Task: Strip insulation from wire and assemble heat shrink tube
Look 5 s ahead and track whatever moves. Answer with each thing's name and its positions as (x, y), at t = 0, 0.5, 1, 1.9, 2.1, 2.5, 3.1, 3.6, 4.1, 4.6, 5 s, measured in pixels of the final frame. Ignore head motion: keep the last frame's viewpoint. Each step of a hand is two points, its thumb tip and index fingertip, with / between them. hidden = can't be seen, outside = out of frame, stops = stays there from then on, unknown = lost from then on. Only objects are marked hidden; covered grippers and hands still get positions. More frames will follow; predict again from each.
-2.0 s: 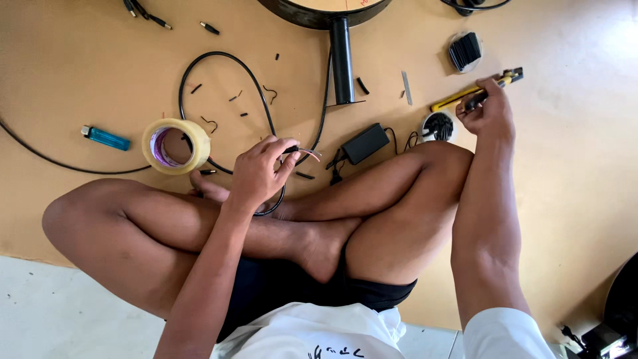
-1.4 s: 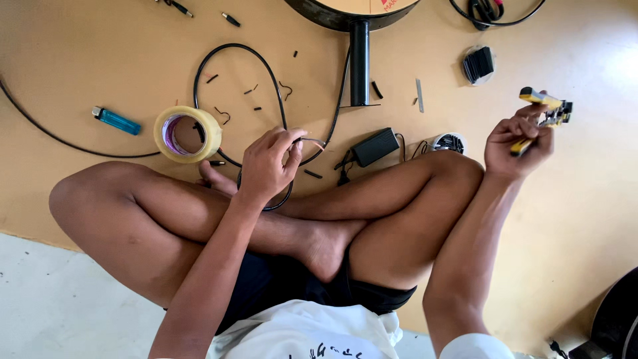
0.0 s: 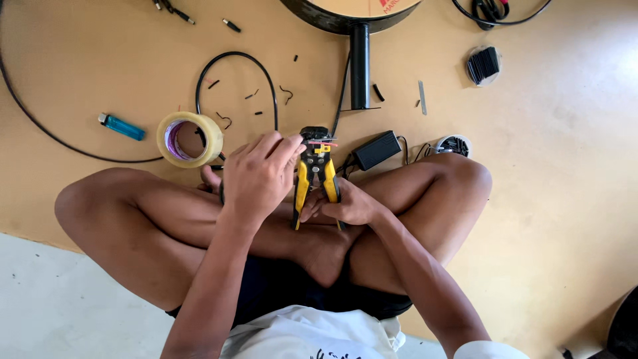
yellow and black wire stripper: (316, 167) (328, 171) (326, 173) (323, 169) (321, 168) (320, 169) (332, 168) (359, 155) (388, 134) (414, 93) (411, 84)
black cable: (276, 120) (294, 126) (292, 129) (300, 127) (299, 127) (298, 127) (298, 125) (299, 127) (300, 131) (292, 132) (287, 137)
left hand: (297, 143)/(300, 143) (302, 148)/(304, 147) (299, 150)/(299, 150) (302, 147)/(300, 144) (302, 147)/(300, 144) (300, 148)/(299, 144) (291, 145)/(291, 142) (296, 151)/(303, 142) (293, 153)/(300, 155) (287, 155)/(289, 150) (263, 129)/(264, 124)
right hand: (319, 211)/(301, 210) (328, 210)/(313, 214) (323, 209)/(312, 213) (317, 206)/(310, 204) (317, 204)/(315, 202) (316, 203)/(316, 200) (310, 206)/(313, 194) (335, 186)/(337, 196) (363, 140)/(358, 154) (407, 95)/(418, 97) (399, 92)/(417, 90)

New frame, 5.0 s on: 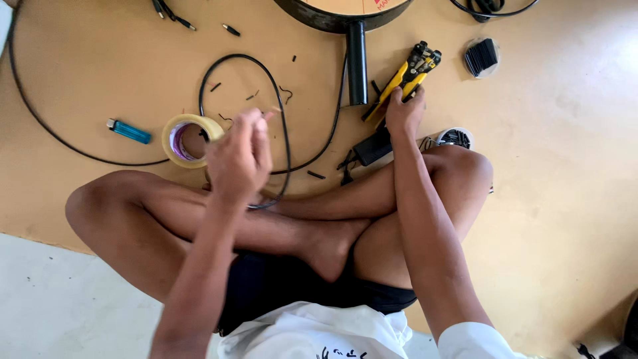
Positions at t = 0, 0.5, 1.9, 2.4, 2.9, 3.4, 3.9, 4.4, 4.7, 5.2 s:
yellow and black wire stripper: (409, 78) (408, 77) (394, 79) stops
black cable: (285, 128) (274, 116) stops
left hand: (262, 120)/(263, 116) (266, 119)/(267, 114) (296, 143)/(299, 143) (291, 140)/(291, 142) (292, 142)/(293, 143) (295, 144)/(295, 150) (298, 156)/(301, 152) (289, 143)/(287, 151) (293, 145)/(293, 151) (292, 149)/(294, 149)
right hand: (398, 86)/(416, 83) (391, 102)/(419, 88) (309, 143)/(316, 157) (304, 155)/(303, 135) (301, 146)/(298, 148) (303, 145)/(307, 154) (311, 144)/(312, 160) (303, 150)/(297, 137) (301, 146)/(302, 149) (315, 136)/(313, 153)

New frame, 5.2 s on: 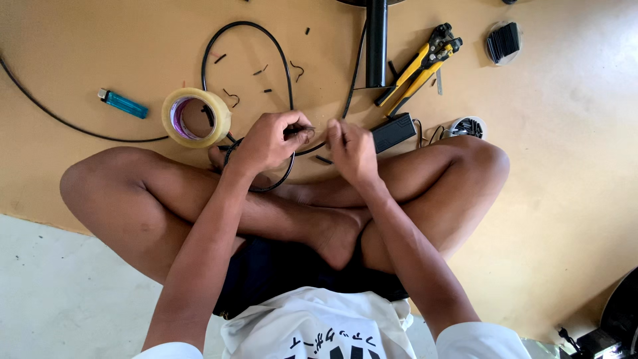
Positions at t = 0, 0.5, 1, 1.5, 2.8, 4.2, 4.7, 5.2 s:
left hand: (307, 134)/(310, 134) (315, 138)/(314, 150) (319, 138)/(323, 148) (321, 142)/(328, 154) (312, 139)/(315, 141) (308, 140)/(310, 142) (309, 139)/(313, 139) (290, 117)/(304, 110)
right hand: (332, 122)/(328, 139) (322, 130)/(321, 104) (317, 135)/(320, 106) (317, 139)/(328, 121) (326, 125)/(330, 140) (321, 137)/(315, 133) (324, 133)/(334, 145) (463, 106)/(473, 104)

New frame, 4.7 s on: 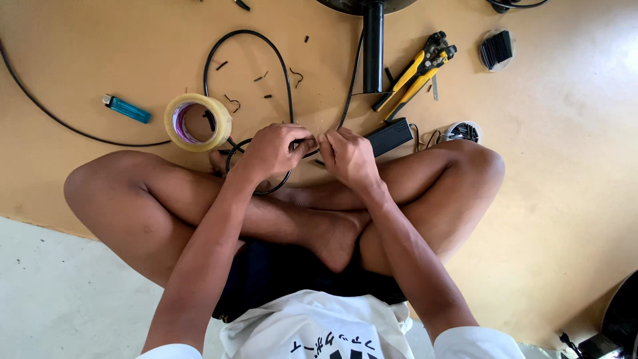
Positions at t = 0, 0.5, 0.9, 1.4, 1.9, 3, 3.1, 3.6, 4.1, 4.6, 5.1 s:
black cable: (291, 108) (292, 98) (298, 90) (298, 96) stops
round white tub of short tube pieces: (463, 132) (466, 139) (467, 142) (444, 106) stops
left hand: (308, 143)/(312, 143) (289, 122)/(304, 115) (294, 112)/(303, 103) (296, 122)/(305, 113) (301, 122)/(307, 112) (301, 119)/(309, 112) (301, 121)/(308, 115) (301, 124)/(305, 118) stops
right hand: (322, 137)/(332, 149) (457, 111)/(467, 109) (488, 141)/(482, 136) (470, 110)/(467, 105) (454, 109)/(448, 103) (451, 110)/(448, 108) (449, 117)/(448, 114) (445, 113)/(443, 111) (460, 108)/(456, 104) (446, 116)/(442, 110) (454, 107)/(453, 104)

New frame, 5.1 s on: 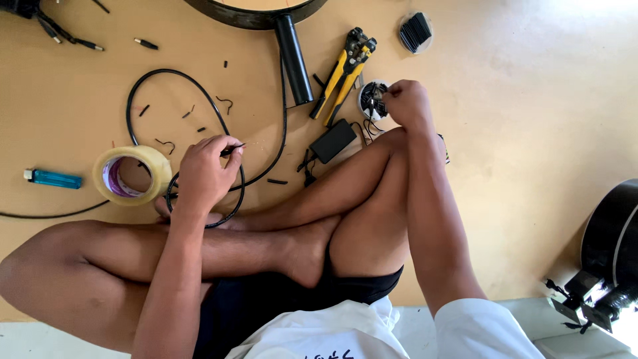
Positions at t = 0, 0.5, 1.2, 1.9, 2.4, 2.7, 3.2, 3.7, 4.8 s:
small black heat shrink tube: hidden hidden (264, 147) (262, 150) (260, 153) (259, 154) (259, 159) hidden hidden
left hand: (238, 150)/(238, 146) (240, 149)/(240, 145) (247, 154)/(250, 149) (249, 154)/(253, 149) (250, 154)/(253, 152) (253, 157)/(254, 156) (259, 164)/(258, 157) (257, 160)/(256, 159) (251, 157)/(254, 153)
right hand: (388, 94)/(386, 92) (373, 95)/(368, 94) (269, 153)/(269, 147) (267, 155)/(267, 149) (272, 155)/(264, 153) (263, 153)/(262, 157) (262, 154)/(266, 161) (266, 158)/(259, 154) (269, 163)/(257, 153)

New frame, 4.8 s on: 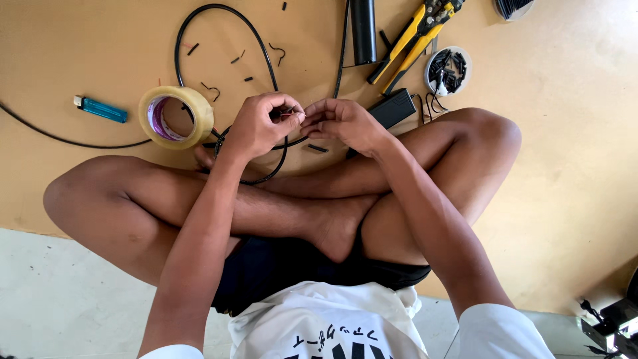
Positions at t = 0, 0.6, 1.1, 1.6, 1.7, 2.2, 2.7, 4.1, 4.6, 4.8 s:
left hand: (298, 119)/(302, 114) (300, 118)/(301, 115) (302, 119)/(301, 116) (300, 119)/(302, 115) (300, 119)/(302, 116) (298, 121)/(302, 114) (288, 128)/(304, 110) (300, 119)/(301, 119) stops
right hand: (314, 127)/(303, 115) (310, 124)/(311, 117) (311, 119)/(314, 112) (308, 122)/(309, 115) (306, 123)/(307, 116) (306, 124)/(307, 114) (306, 124)/(305, 117) (316, 113)/(309, 107) stops

